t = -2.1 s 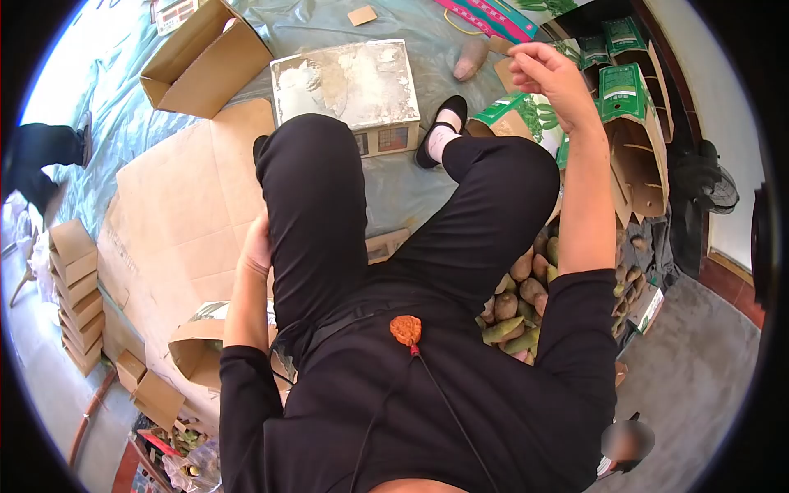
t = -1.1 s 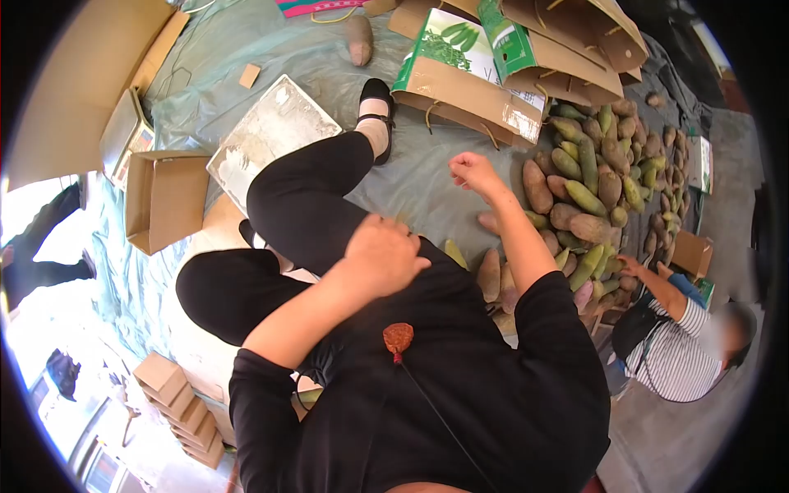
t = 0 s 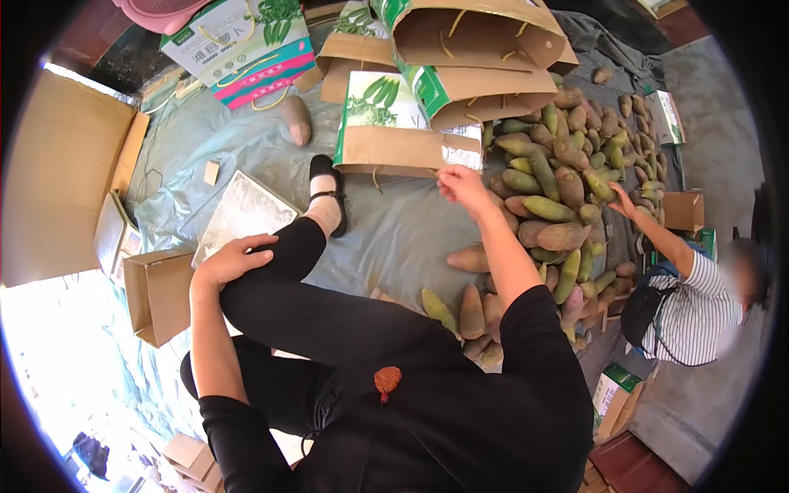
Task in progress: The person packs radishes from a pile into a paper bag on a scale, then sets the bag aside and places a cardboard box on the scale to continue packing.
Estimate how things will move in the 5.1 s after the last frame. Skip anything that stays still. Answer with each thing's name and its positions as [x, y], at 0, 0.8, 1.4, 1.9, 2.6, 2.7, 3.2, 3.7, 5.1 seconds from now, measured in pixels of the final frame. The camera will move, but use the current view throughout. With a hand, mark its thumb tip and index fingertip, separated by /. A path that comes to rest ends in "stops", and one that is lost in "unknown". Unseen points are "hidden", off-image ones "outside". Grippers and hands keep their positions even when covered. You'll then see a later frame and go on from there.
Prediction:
green and white cardboard gift bag with yellow handles: [477, 35] [465, 13] [316, 25] [166, 246] [183, 262] [183, 262] [194, 260] [204, 253] [191, 259]
brown tapered radish: [470, 260] [470, 260] [470, 260] [470, 260] [470, 260] [470, 260] [470, 260] [467, 262] [363, 148]
left hand: [271, 255]/[275, 241] [211, 287]/[213, 279] [176, 302]/[174, 295] [148, 330]/[134, 322] [195, 326]/[179, 308] [194, 326]/[180, 308] [195, 322]/[192, 316] [200, 321]/[194, 307] [201, 323]/[205, 303]
right hand: [442, 174]/[440, 175] outside [350, 12]/outside [179, 232]/[171, 220] [229, 241]/[223, 234] [228, 235]/[220, 227] [364, 168]/[360, 158] [449, 262]/[453, 249] [363, 160]/[370, 121]

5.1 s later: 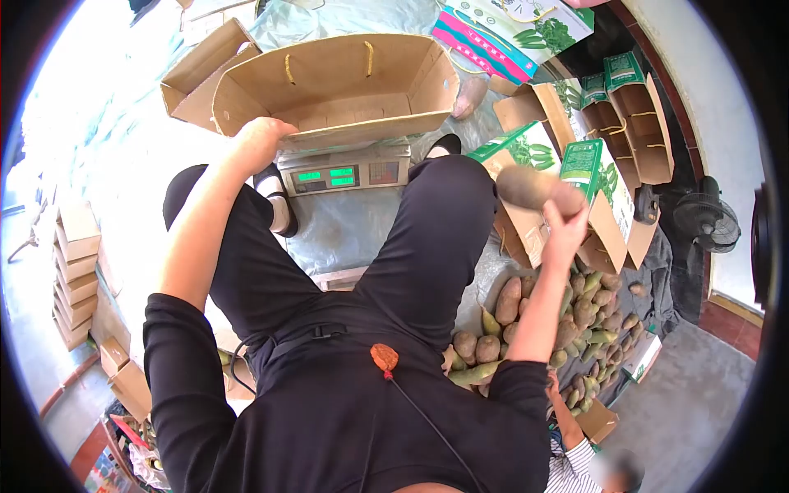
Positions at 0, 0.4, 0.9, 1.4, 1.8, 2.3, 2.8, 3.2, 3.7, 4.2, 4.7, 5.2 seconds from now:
green and white cardboard gift bag with yellow handles: [335, 90] [324, 99] [343, 89] [350, 88] [353, 96] [349, 97] [339, 89] [328, 90] [326, 84] [347, 97] [354, 104] [353, 104]
brown tapered radish: [538, 190] [384, 68] [370, 104] [362, 124] stops
long dusty brown radish: [470, 95] [470, 95] [470, 95] [470, 95] [470, 93] [476, 94] [466, 10] [317, 93] [309, 113] [322, 111] stops
left hand: [271, 145]/[296, 134] [276, 144]/[295, 135] [283, 146]/[297, 136] [286, 139]/[298, 133] [289, 131]/[304, 124] [286, 137]/[301, 124] stops
right hand: [546, 203]/[570, 189] [388, 75]/[378, 43] [356, 129]/[351, 120] [476, 64]/[485, 62] [455, 100]/[483, 100] [476, 88]/[475, 97] [491, 16]/[482, 18] [321, 89]/[331, 92] [326, 105]/[320, 89] [482, 66]/[476, 49] [502, 277]/[506, 268] [440, 348]/[446, 347]

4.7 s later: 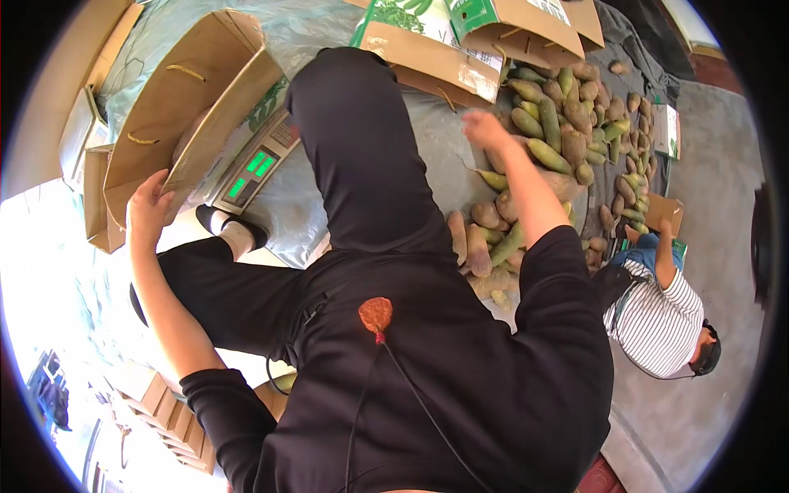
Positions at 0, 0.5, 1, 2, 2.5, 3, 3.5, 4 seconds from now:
green and white cardboard gift bag with yellow handles: [191, 117] [191, 119] [182, 121] [155, 139] [154, 143] [153, 140] [163, 133] [188, 128]
pinkish brown radish: [478, 250] [479, 258] [471, 250] [284, 4] [172, 139] [175, 156] [189, 141] [189, 141]
left hand: [168, 196]/[165, 171] [171, 195]/[167, 172] [175, 201]/[170, 180] [168, 208]/[164, 188] [163, 203]/[160, 183] [162, 203]/[162, 186] [164, 203]/[164, 189] [170, 200]/[168, 177]
right hand: [463, 133]/[461, 122] [463, 236]/[469, 231] [449, 237]/[465, 231] [331, 11]/outside [165, 145]/[162, 119] [174, 170]/[168, 146] [152, 146]/[144, 132] [441, 90]/[440, 79]

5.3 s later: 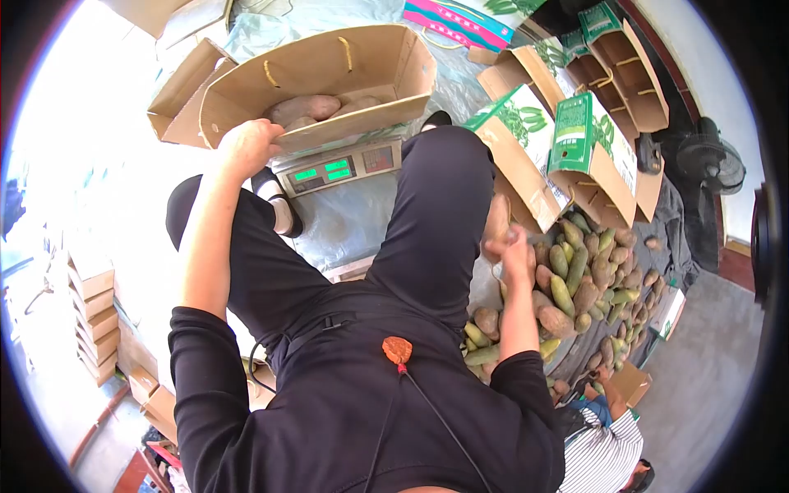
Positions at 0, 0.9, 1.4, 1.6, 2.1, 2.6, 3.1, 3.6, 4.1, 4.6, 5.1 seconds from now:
green and white cardboard gift bag with yellow handles: [318, 89] [318, 95] [323, 95] [321, 92] [315, 91] [324, 94] [317, 87] [313, 92] [316, 100] [336, 97] [336, 92]
reddish brown radish: [497, 226] [374, 78] stops
green radish: hidden hidden hidden hidden [428, 288] [443, 282] [510, 156] [270, 60] [302, 120] stops
right hand: [488, 246]/[511, 226] [424, 60]/[428, 20] [487, 270]/[491, 260] [466, 311]/[469, 302] [423, 328]/[432, 312] [433, 306]/[447, 299] [496, 176]/[517, 149] [313, 78]/[298, 38] [397, 70]/[396, 44] [476, 264]/[481, 255] [411, 321]/[413, 309]

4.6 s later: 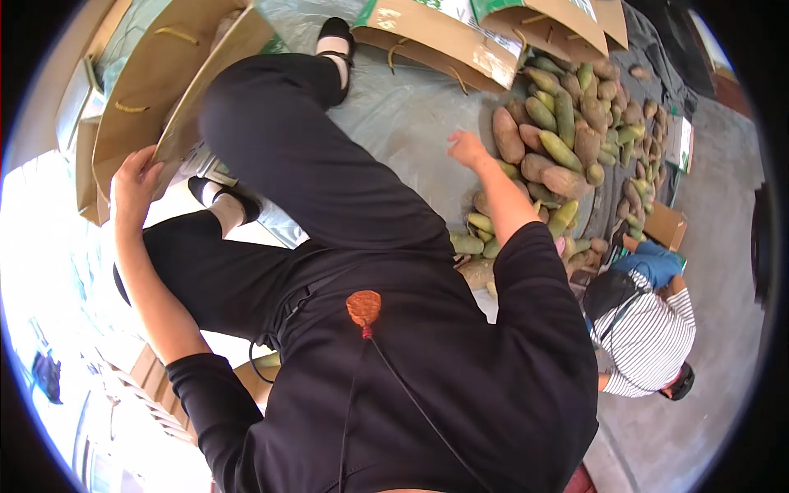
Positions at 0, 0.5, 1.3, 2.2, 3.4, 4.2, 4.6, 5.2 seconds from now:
green and white cardboard gift bag with yellow handles: [179, 89] [186, 79] [183, 75] [157, 90] [145, 110] [162, 118] [153, 113] [136, 118]
left hand: [158, 167]/[156, 149] [162, 164]/[157, 149] [163, 166]/[160, 148] [158, 173]/[154, 154] [149, 182]/[147, 171] [159, 169]/[152, 153] [158, 156]/[151, 146] [80, 190]/[71, 187]
right hand: [446, 152]/[448, 140] [407, 240]/[405, 225] [410, 245]/[407, 231] [442, 210]/[443, 191] [220, 11]/outside [475, 222]/[476, 216] [440, 185]/[437, 180] outside

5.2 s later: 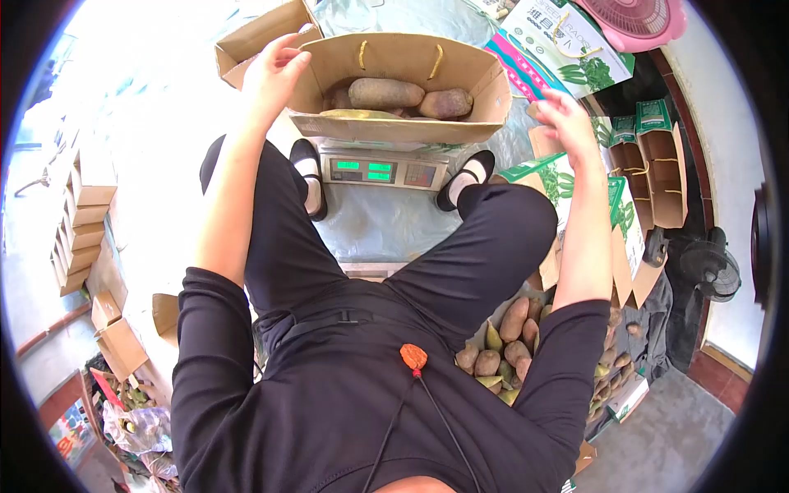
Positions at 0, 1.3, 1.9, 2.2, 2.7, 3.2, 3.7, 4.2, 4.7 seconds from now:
green and white cardboard gift bag with yellow handles: [397, 89] [362, 77] [177, 162] [178, 239] [197, 264] [207, 258] [256, 277] [256, 277] hidden
green and white cardboard gift box: [626, 234] [626, 234] [626, 234] [626, 234] [626, 234] [626, 234] [624, 241] [617, 237] [612, 211]
left hand: [307, 55]/[296, 38] [276, 89]/[277, 79] [157, 183]/[159, 184] [147, 241]/[152, 245] [158, 257]/[153, 253] [160, 253]/[149, 253] [231, 133]/[230, 123] [399, 108]/[404, 94] [378, 107]/[382, 92]
right hand: [539, 107]/[541, 95] [485, 64]/[489, 58] [244, 118]/[266, 83] [210, 237]/[225, 190] [218, 232]/[223, 216] [388, 38]/[393, 26] [612, 240]/[612, 241] [615, 253]/[605, 251] [635, 236]/[634, 235]

